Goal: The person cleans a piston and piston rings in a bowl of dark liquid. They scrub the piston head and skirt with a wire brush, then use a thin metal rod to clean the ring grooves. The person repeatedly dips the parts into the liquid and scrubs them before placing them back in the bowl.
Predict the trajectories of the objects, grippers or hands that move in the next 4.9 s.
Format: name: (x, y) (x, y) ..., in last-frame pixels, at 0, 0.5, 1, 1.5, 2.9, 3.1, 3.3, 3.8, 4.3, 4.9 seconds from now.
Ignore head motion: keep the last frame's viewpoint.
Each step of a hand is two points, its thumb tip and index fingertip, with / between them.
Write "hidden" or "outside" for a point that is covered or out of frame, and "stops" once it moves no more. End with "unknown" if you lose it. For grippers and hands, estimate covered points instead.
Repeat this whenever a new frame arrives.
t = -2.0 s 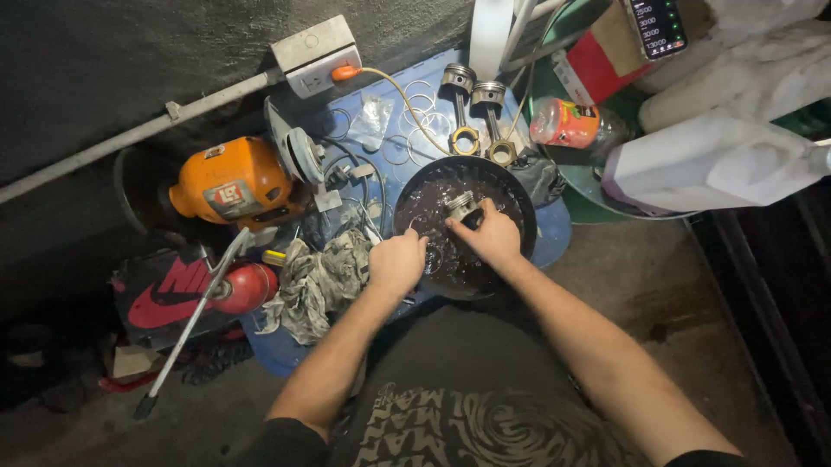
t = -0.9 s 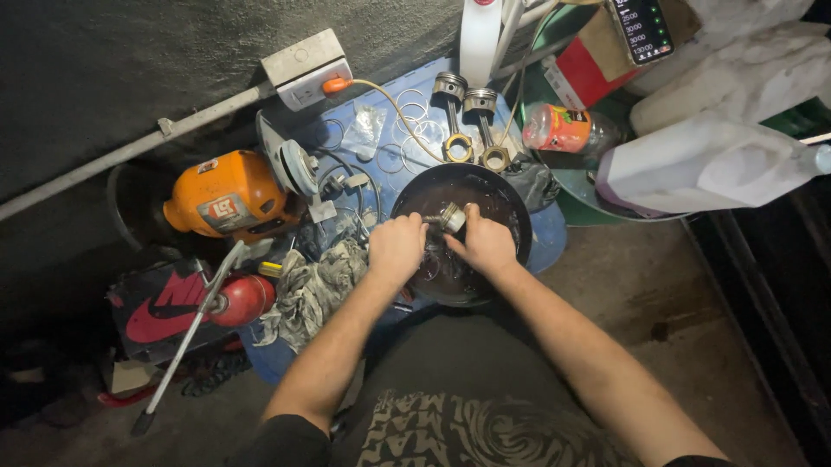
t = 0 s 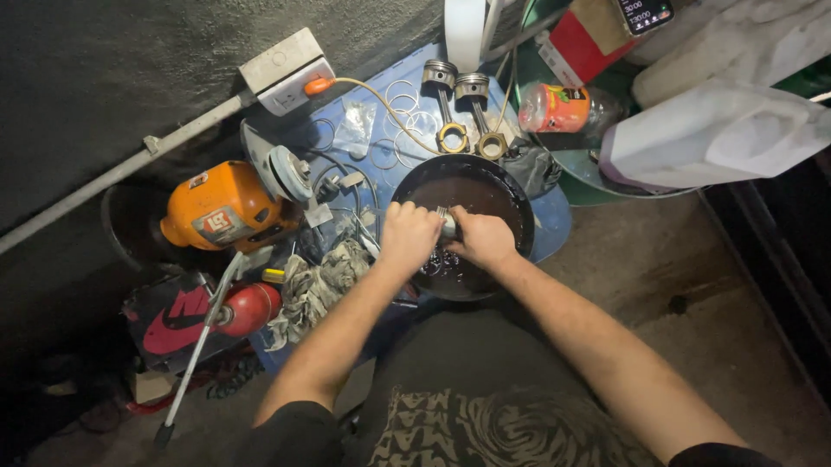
left hand: (443, 220)/(431, 226) (449, 220)/(438, 226) (442, 211)/(430, 217) (445, 210)/(435, 215) (444, 209)/(434, 212) (441, 204)/(429, 209) (441, 198)/(429, 204) (446, 210)/(437, 216) (442, 211)/(433, 211) (449, 215)/(438, 218)

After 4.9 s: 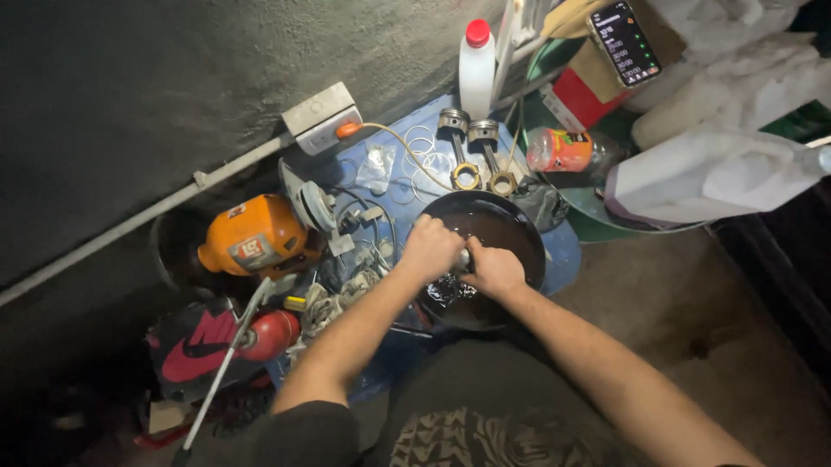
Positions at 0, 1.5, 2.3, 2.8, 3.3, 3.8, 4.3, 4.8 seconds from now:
metal piston with connecting rod: (464, 259) (467, 246) (504, 220) (495, 218) (498, 218) (498, 223) (498, 222) (505, 220)
thin curved metal piston ring: hidden (381, 263) (436, 252) (479, 243) (463, 244) (445, 245) (452, 231) (453, 235)
left hand: (464, 244)/(453, 247) (399, 287)/(395, 286) (443, 253)/(436, 252) (478, 247)/(474, 247) (494, 239)/(487, 243) (505, 239)/(501, 247) (514, 239)/(506, 253) (519, 238)/(510, 260)
right hand: (461, 278)/(470, 250) (462, 263)/(479, 239) (491, 233)/(497, 234) (477, 237)/(480, 227) (492, 231)/(479, 223) (505, 239)/(498, 219) (514, 230)/(484, 220) (515, 229)/(485, 226)

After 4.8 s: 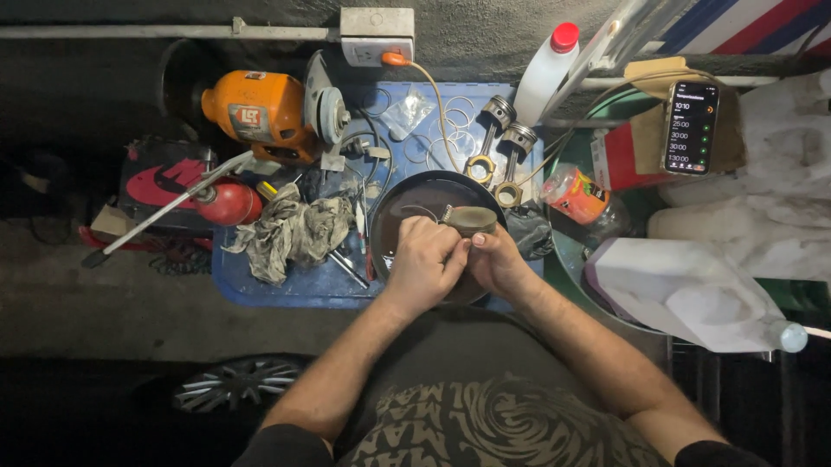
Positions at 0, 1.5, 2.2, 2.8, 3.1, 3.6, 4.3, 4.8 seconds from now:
metal piston with connecting rod: (470, 222) (473, 224) (450, 228) (419, 220) (426, 220) (419, 213) (418, 215) (416, 201)
thin curved metal piston ring: (415, 208) (409, 203) (391, 197) (375, 190) (367, 187) hidden hidden hidden
left hand: (469, 242)/(453, 257) (459, 252)/(442, 266) (430, 253)/(416, 264) (385, 247)/(370, 256) (397, 247)/(388, 250) (394, 233)/(380, 245) (393, 234)/(379, 246) (390, 221)/(381, 228)
right hand: (473, 234)/(451, 217) (469, 245)/(459, 204) (446, 247)/(436, 212) (410, 237)/(409, 211) (419, 234)/(414, 209) (403, 225)/(412, 208) (403, 227)/(410, 211) (403, 216)/(409, 204)

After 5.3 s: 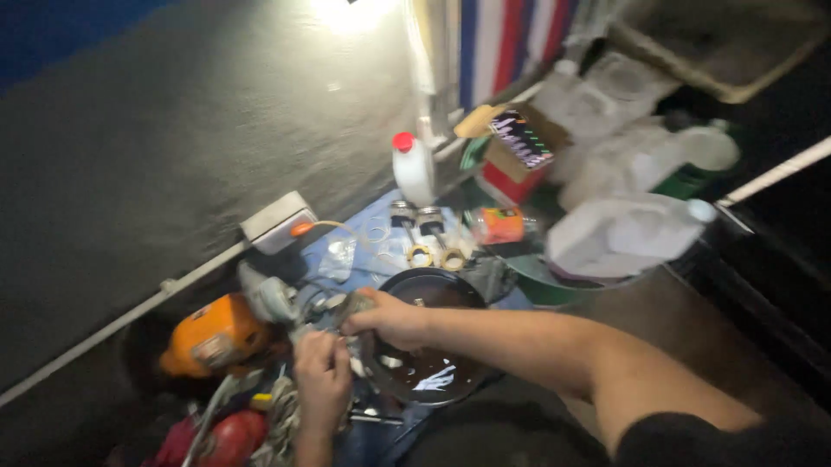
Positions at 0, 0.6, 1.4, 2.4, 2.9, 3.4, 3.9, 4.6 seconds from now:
metal piston with connecting rod: (356, 310) (385, 318) (403, 313) (405, 312) (416, 309) (419, 311) stops
thin curved metal piston ring: hidden (326, 316) (351, 317) (358, 312) (359, 316) (365, 302) (362, 299) (353, 306)
left hand: (340, 341)/(337, 362) (378, 343)/(372, 358) (390, 325)/(391, 341) (402, 326)/(398, 348) (407, 329)/(405, 350) (416, 333)/(408, 348) (416, 346)/(407, 352) (413, 350)/(405, 362)
right hand: (343, 331)/(338, 327) (383, 329)/(371, 311) (403, 321)/(395, 316) (405, 321)/(390, 311) (412, 322)/(400, 302) (424, 329)/(406, 307) (423, 342)/(395, 313) (415, 349)/(398, 308)

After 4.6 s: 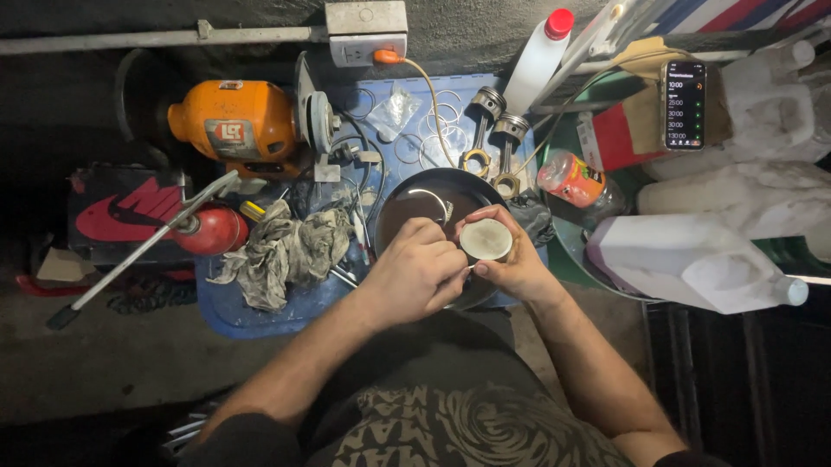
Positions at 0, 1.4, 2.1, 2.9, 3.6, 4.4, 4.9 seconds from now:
metal piston with connecting rod: (486, 241) (501, 243) (505, 244) (500, 241) (501, 246) (493, 262) (490, 267)
thin curved metal piston ring: (428, 193) (409, 189) (434, 194) (433, 190) (445, 189) (463, 197) (460, 200)
left hand: (469, 274)/(449, 278) (472, 271)/(454, 268) (486, 282)/(474, 274) (492, 278)/(472, 278) (482, 272)/(468, 279) (476, 292)/(460, 289) (474, 294)/(457, 292)
right hand: (469, 273)/(464, 219) (488, 266)/(489, 214) (530, 266)/(491, 212) (509, 278)/(486, 209) (497, 282)/(482, 214) (483, 305)/(473, 236) (481, 309)/(466, 242)

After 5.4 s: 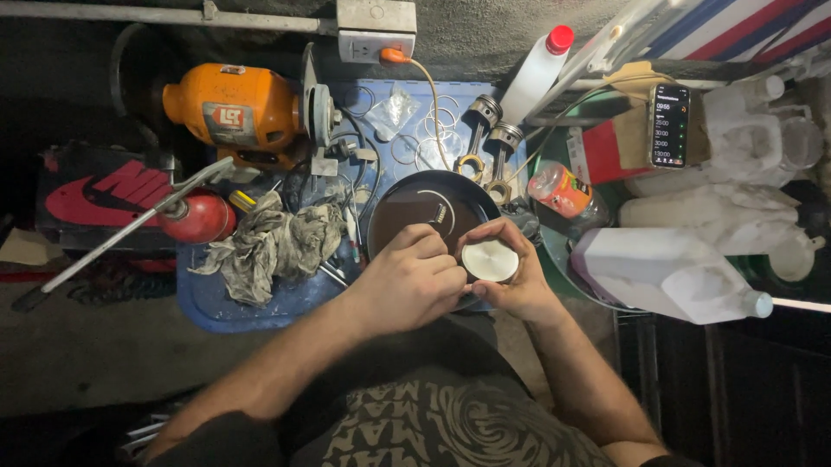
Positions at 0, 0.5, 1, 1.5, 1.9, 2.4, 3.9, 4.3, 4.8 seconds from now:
metal piston with connecting rod: (490, 261) (494, 253) (471, 243) (471, 250) (472, 255) (476, 245) (496, 257) (518, 250) (517, 233)
thin curved metal piston ring: (443, 197) (421, 202) (409, 193) (432, 197) (436, 198) (412, 196) (382, 197) (387, 189) (426, 224)
left hand: (467, 288)/(447, 289) (464, 279)/(454, 284) (455, 265)/(440, 265) (463, 277)/(448, 275) (463, 282)/(447, 283) (459, 273)/(446, 277) (459, 263)/(437, 256) (452, 252)/(437, 248) (479, 282)/(449, 271)
right hand: (469, 294)/(470, 238) (472, 278)/(478, 232) (465, 265)/(456, 218) (469, 284)/(447, 226) (468, 291)/(448, 233) (459, 274)/(457, 221) (473, 280)/(489, 226) (523, 273)/(518, 210) (545, 232)/(518, 192)

